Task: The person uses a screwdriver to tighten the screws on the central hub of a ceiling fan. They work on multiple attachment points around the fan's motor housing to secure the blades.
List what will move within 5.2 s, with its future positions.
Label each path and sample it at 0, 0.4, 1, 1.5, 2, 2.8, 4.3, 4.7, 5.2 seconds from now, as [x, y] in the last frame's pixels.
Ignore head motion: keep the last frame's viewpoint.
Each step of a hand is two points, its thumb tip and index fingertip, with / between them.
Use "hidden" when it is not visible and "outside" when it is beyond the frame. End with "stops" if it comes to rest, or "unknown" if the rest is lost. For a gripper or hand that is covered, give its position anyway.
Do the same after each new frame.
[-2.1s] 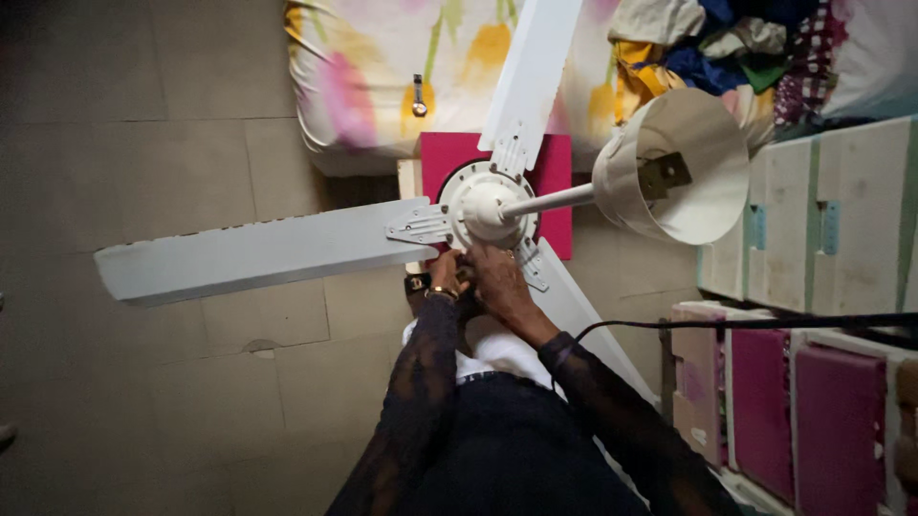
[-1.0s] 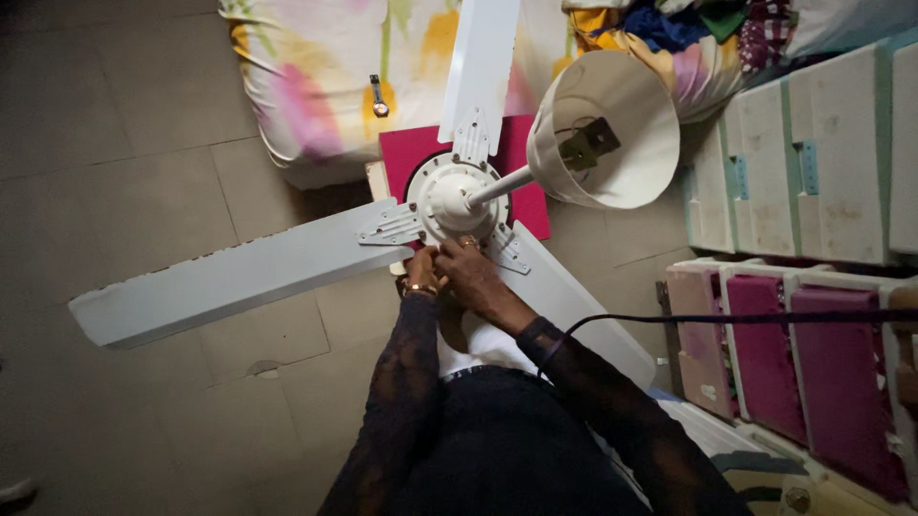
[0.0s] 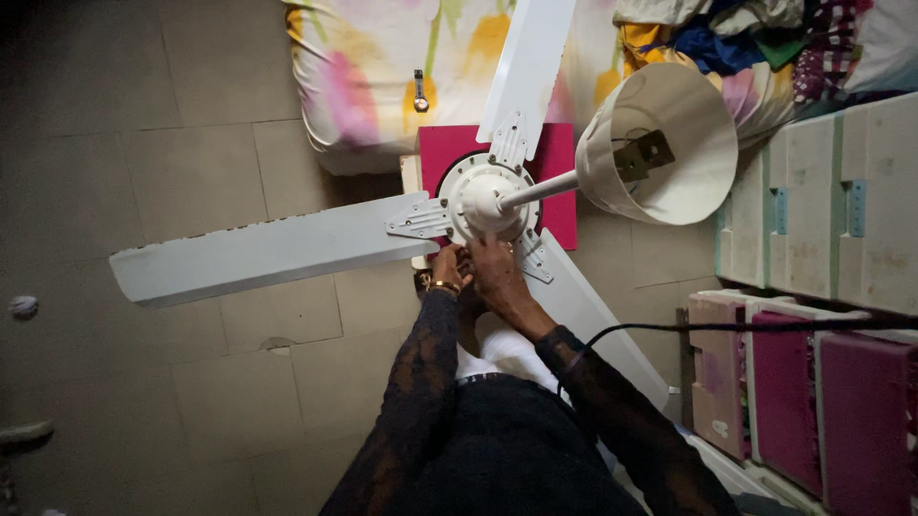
orange-handled screwdriver: [466, 262] [458, 266] [444, 273] [507, 249] [517, 245] [488, 254] [457, 257] [461, 266] [471, 252]
left hand: [457, 241]/[464, 245] [460, 238]/[459, 245] [458, 240]/[461, 247] [455, 241]/[461, 248] [463, 248]/[462, 241] [463, 252]/[457, 247] [457, 265]/[458, 239] [453, 267]/[462, 244] [448, 278]/[460, 253]
right hand: [478, 270]/[470, 248] [464, 280]/[456, 257] [446, 281]/[442, 257] [501, 257]/[505, 245] [506, 255]/[518, 247] [477, 258]/[490, 260] [456, 264]/[464, 255] [470, 273]/[469, 260] [476, 258]/[477, 252]

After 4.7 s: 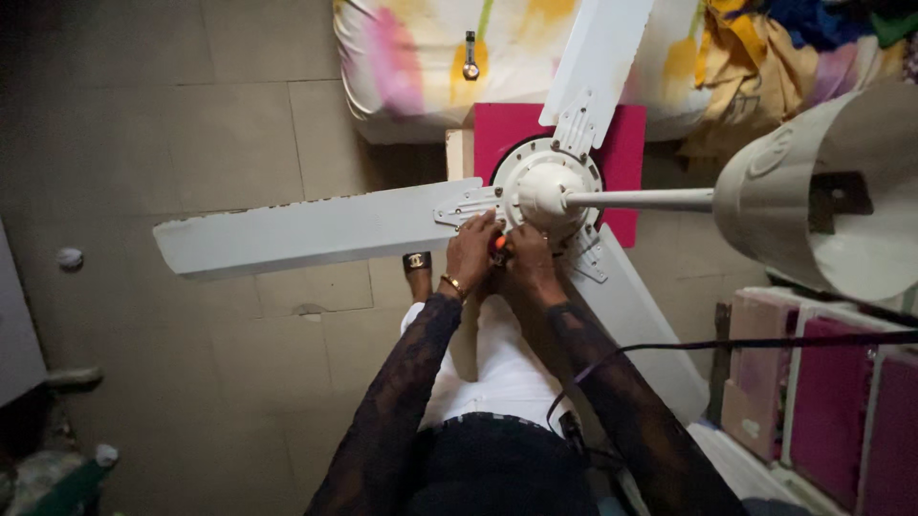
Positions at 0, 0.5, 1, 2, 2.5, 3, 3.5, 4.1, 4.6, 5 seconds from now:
orange-handled screwdriver: [501, 245] [512, 230] [520, 230] [505, 231] [506, 226] [514, 226] [514, 229] [508, 225] [511, 217] [530, 225]
left hand: [492, 248]/[501, 223] [487, 259]/[499, 233] [491, 270]/[500, 250] [496, 266]/[501, 247] [491, 267]/[494, 255] [490, 265]/[495, 254] [495, 262]/[497, 256] [487, 262]/[495, 248] [475, 231]/[483, 214] [487, 232]/[494, 221]
right hand: [510, 253]/[509, 240] [517, 237]/[519, 231] [513, 232]/[520, 234] [506, 245]/[512, 228] [507, 228]/[513, 226] [506, 226]/[514, 226] [504, 229]/[516, 230] [500, 227]/[512, 222] [499, 222]/[505, 211] [503, 231]/[507, 213]

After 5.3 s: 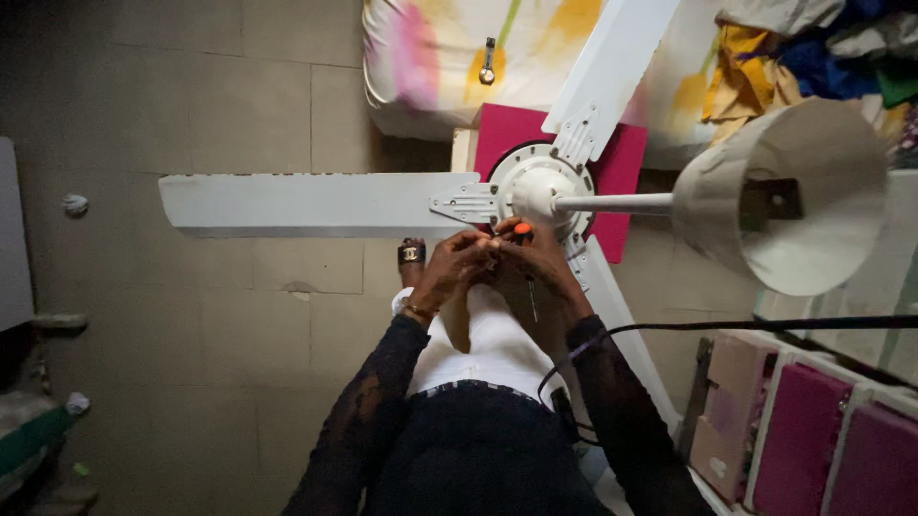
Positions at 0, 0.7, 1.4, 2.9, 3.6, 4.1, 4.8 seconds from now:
orange-handled screwdriver: [524, 238] [563, 251] [667, 307] outside outside outside [581, 332]
left hand: [480, 245]/[488, 241] [509, 237]/[518, 237] [607, 281]/[609, 280] outside outside [861, 263]/[814, 157] [473, 274]/[468, 251]
right hand: [495, 245]/[498, 232] [532, 251]/[531, 235] [627, 295]/[631, 272] outside outside outside [549, 337]/[549, 311]

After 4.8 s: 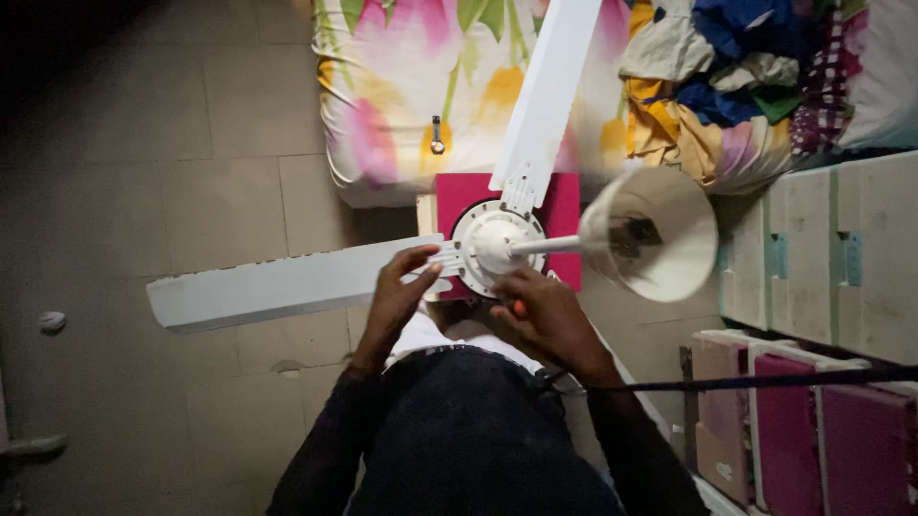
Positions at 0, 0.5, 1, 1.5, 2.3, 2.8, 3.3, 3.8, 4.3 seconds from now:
orange-handled screwdriver: [519, 308] [504, 234] [501, 235] [500, 234] [498, 226] [497, 229] [496, 228] [501, 229] [494, 220]
left hand: [438, 268]/[435, 250] [478, 244]/[480, 230] [483, 239]/[489, 227] [489, 233]/[491, 231] [491, 237]/[491, 233] [491, 242]/[491, 237] stops
right hand: [494, 313]/[495, 293] [502, 250]/[503, 233] [501, 245]/[504, 230] [500, 242]/[502, 229] [498, 230]/[499, 225] [505, 239]/[493, 235] [496, 234]/[495, 227] [500, 239]/[506, 227] [490, 223]/[496, 210]

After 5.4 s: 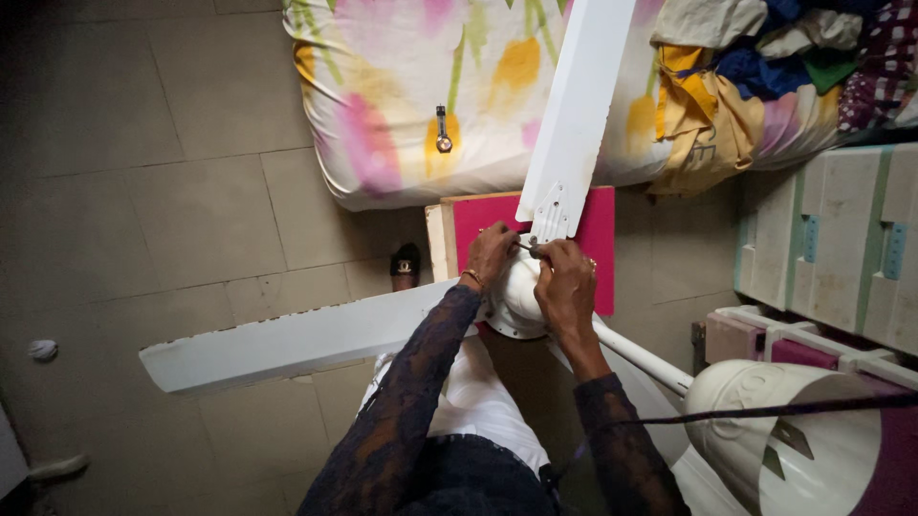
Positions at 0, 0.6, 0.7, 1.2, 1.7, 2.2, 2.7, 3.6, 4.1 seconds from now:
right hand: [544, 265]/[540, 252] [539, 261]/[537, 248] [551, 265]/[534, 247] [550, 270]/[535, 251] [532, 267]/[536, 248] [541, 262]/[531, 255] [541, 264]/[533, 241] [523, 254]/[535, 238] [538, 264]/[528, 250]

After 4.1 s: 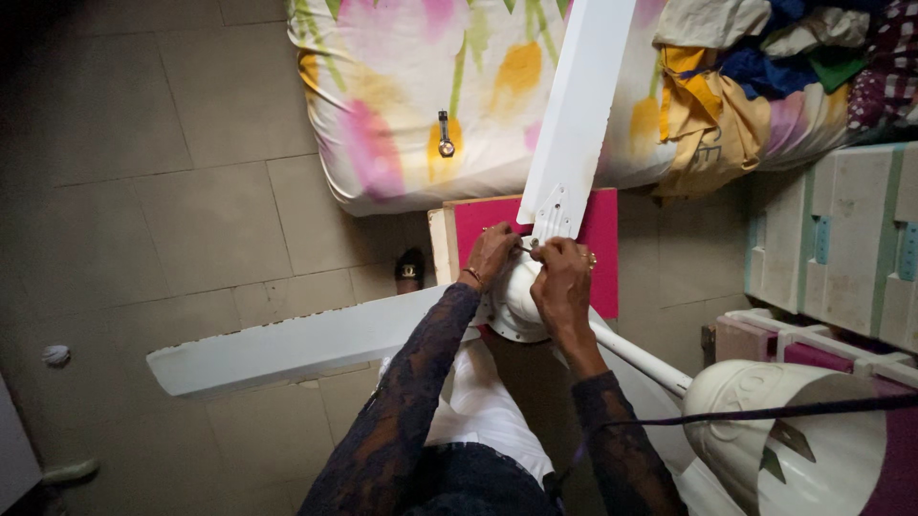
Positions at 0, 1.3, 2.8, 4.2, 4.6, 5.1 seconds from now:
right hand: [546, 267]/[536, 254] [546, 268]/[533, 260] [541, 256]/[544, 247] [532, 249]/[543, 234] [531, 266]/[530, 245] [543, 259]/[535, 246]

